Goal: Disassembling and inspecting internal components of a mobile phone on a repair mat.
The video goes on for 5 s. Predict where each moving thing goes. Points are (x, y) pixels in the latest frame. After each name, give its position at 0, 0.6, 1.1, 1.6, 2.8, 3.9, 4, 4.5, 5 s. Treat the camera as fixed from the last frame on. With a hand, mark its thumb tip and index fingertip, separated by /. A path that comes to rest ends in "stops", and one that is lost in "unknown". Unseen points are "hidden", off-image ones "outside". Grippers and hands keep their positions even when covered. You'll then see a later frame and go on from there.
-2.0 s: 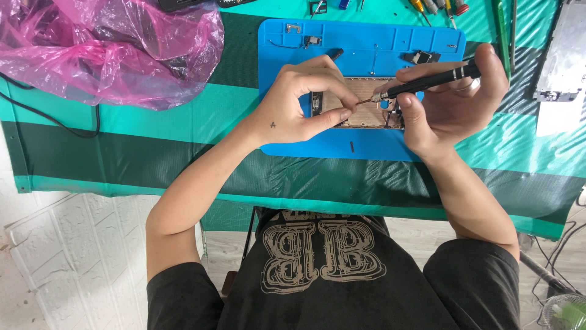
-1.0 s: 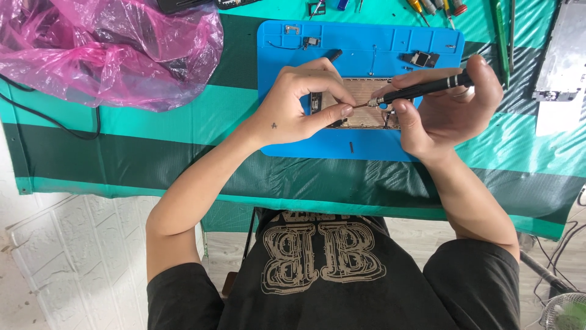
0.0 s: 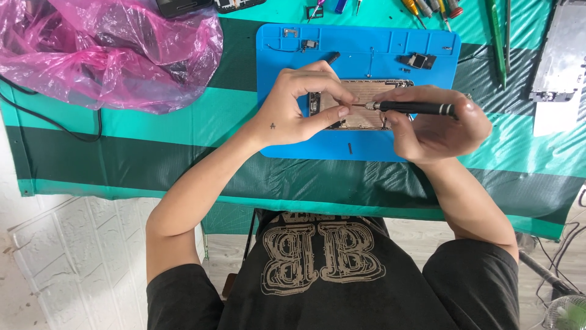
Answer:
black precision screwdriver with silver rings: (407, 107) (409, 94) (402, 92) (367, 102) (333, 110) (310, 119) hidden hidden hidden
left hand: (349, 111)/(353, 103) (332, 113)/(336, 95) (328, 116)/(334, 98) (319, 98)/(332, 92) (330, 96)/(329, 90) (331, 99)/(327, 90) (337, 97)/(327, 92) (334, 100)/(327, 91) (334, 105)/(326, 93)
right hand: (393, 108)/(462, 106) (401, 107)/(467, 79) (390, 101)/(445, 68) (353, 111)/(392, 81) (328, 118)/(342, 99) (308, 128)/(306, 124) (320, 112)/(305, 113) (322, 109)/(308, 113) (325, 114)/(310, 115)

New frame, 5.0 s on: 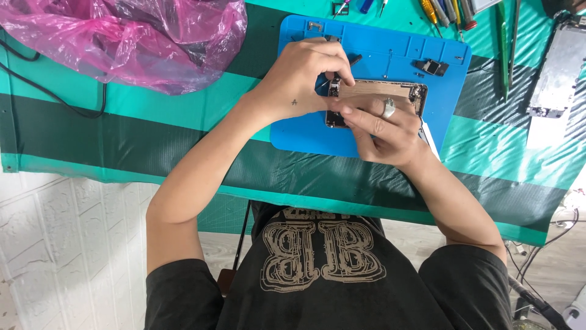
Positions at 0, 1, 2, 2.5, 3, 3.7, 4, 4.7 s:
black precision screwdriver with silver rings: hidden (338, 109) (340, 113) (344, 112) (434, 84) (485, 32) (485, 40) (474, 44)
mini black screwdriver: (353, 60) (353, 60) (353, 60) (353, 60) (353, 60) (347, 66) (346, 69) (345, 78)
left hand: (355, 101)/(349, 89) (344, 101)/(349, 87) (343, 99)/(348, 87) (343, 99)/(348, 88) (344, 89)/(349, 83) (349, 63)/(348, 55) (348, 73)/(343, 70) (337, 68)/(338, 72)
right hand: (351, 108)/(343, 106) (334, 116)/(338, 112) (336, 117)/(345, 111) (334, 118)/(351, 109) (422, 78)/(491, 71) (482, 23)/(499, 26) (493, 27)/(497, 28) (476, 35)/(484, 31)

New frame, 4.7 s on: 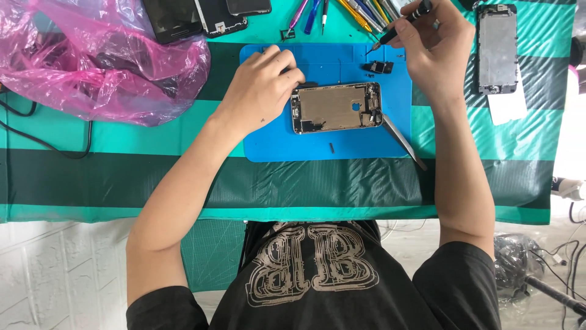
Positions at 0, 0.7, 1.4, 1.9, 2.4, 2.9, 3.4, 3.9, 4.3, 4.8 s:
black precision screwdriver with silver rings: (400, 27) (387, 37) (383, 41) (361, 48) (413, 41) (426, 61) (414, 77) (413, 90) (412, 91) (415, 100)
left hand: (295, 76)/(296, 79) (271, 71)/(278, 57) (278, 66)/(287, 57) (265, 48)/(264, 41) (269, 47)/(266, 38) (291, 57)/(287, 45) (318, 141)/(327, 84) (319, 140)/(322, 87) (319, 140)/(336, 80) (316, 140)/(345, 76)
right hand: (399, 20)/(404, 14) (403, 18)/(409, 16) (408, 18)/(411, 17) (381, 35)/(391, 26) (453, 5)/outside (421, 56)/(419, 31) (404, 72)/(400, 45) (400, 63)/(402, 38) (400, 60)/(409, 33) (399, 55)/(406, 29)

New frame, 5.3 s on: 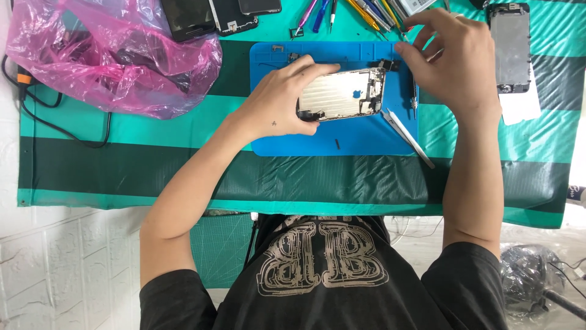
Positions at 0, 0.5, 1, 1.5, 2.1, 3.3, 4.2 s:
gold phone rear housing: (340, 94) (248, 21) (230, 18) (234, 17) (255, 15) (318, 31) (326, 31)
small black speaker module: (389, 65) (389, 65) (389, 65) (389, 64) (393, 60) (364, 52) (340, 78)
left hand: (318, 124)/(336, 69) (265, 35)/outside (246, 19)/(231, 2) (251, 20)/outside (272, 33)/outside (326, 87)/(306, 27) (308, 85)/(310, 24)
right hand: (400, 44)/(408, 28) (407, 39)/(413, 25) (415, 39)/(422, 26) (392, 75)/(393, 53) (392, 61)/(395, 57) (371, 67)/(370, 44) (344, 88)/(344, 72)

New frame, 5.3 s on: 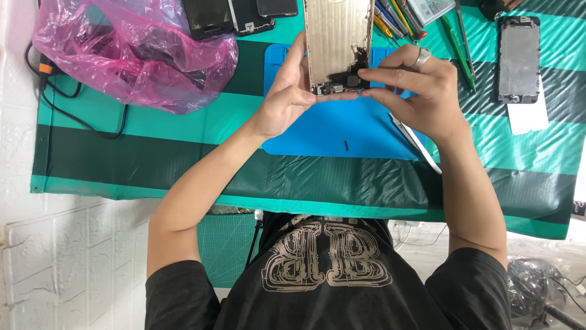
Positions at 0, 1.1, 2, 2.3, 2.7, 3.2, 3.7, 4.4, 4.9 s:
gold phone rear housing: (338, 39) (327, 40) (343, 43) (348, 44) (347, 43) (349, 45) (347, 46) (358, 36) (369, 51)
small black speaker module: (350, 80) (384, 66) (353, 92) (334, 97) (330, 100) (334, 102) (365, 89) (380, 68) (410, 37)
left hand: (316, 89)/(321, 23) (322, 73)/(311, 16) (318, 72)/(327, 30) (323, 85)/(336, 33) (324, 94)/(340, 33) (325, 96)/(336, 33) (336, 93)/(337, 30) (331, 87)/(326, 26) (343, 103)/(344, 44)
right hand: (364, 91)/(364, 74) (394, 68)/(398, 60) (352, 104)/(359, 106) (343, 109)/(344, 109) (338, 112)/(337, 104) (340, 105)/(342, 96) (365, 90)/(371, 72) (387, 68)/(399, 70) (409, 52)/(418, 56)

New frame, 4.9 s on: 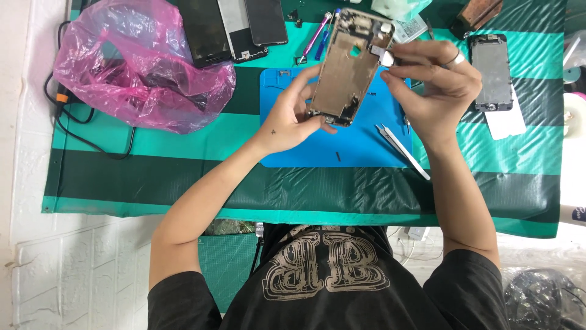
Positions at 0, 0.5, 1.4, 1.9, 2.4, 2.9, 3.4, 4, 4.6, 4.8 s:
gold phone rear housing: (349, 69) (358, 81) (355, 87) (351, 78) (354, 84) (341, 104) (308, 75) (298, 56) (297, 43) (297, 44)
small black speaker module: (382, 55) (386, 50) (380, 57) (409, 46) (377, 59) (351, 76) (354, 76) (366, 71) (358, 84) (357, 79)
left hand: (330, 116)/(327, 64) (334, 124)/(339, 77) (337, 128)/(341, 86) (331, 124)/(332, 78) (336, 129)/(337, 84) (336, 122)/(337, 83) (301, 77)/(289, 46) (303, 78)/(276, 37) (314, 92)/(264, 36) (315, 93)/(264, 37)
right hand: (383, 68)/(390, 71) (381, 56)/(401, 44) (375, 63)/(395, 53) (404, 49)/(423, 43) (373, 66)/(397, 62) (349, 81)/(368, 74) (362, 78)/(376, 77) (383, 66)/(394, 61) (370, 81)/(371, 68) (375, 77)/(371, 68)

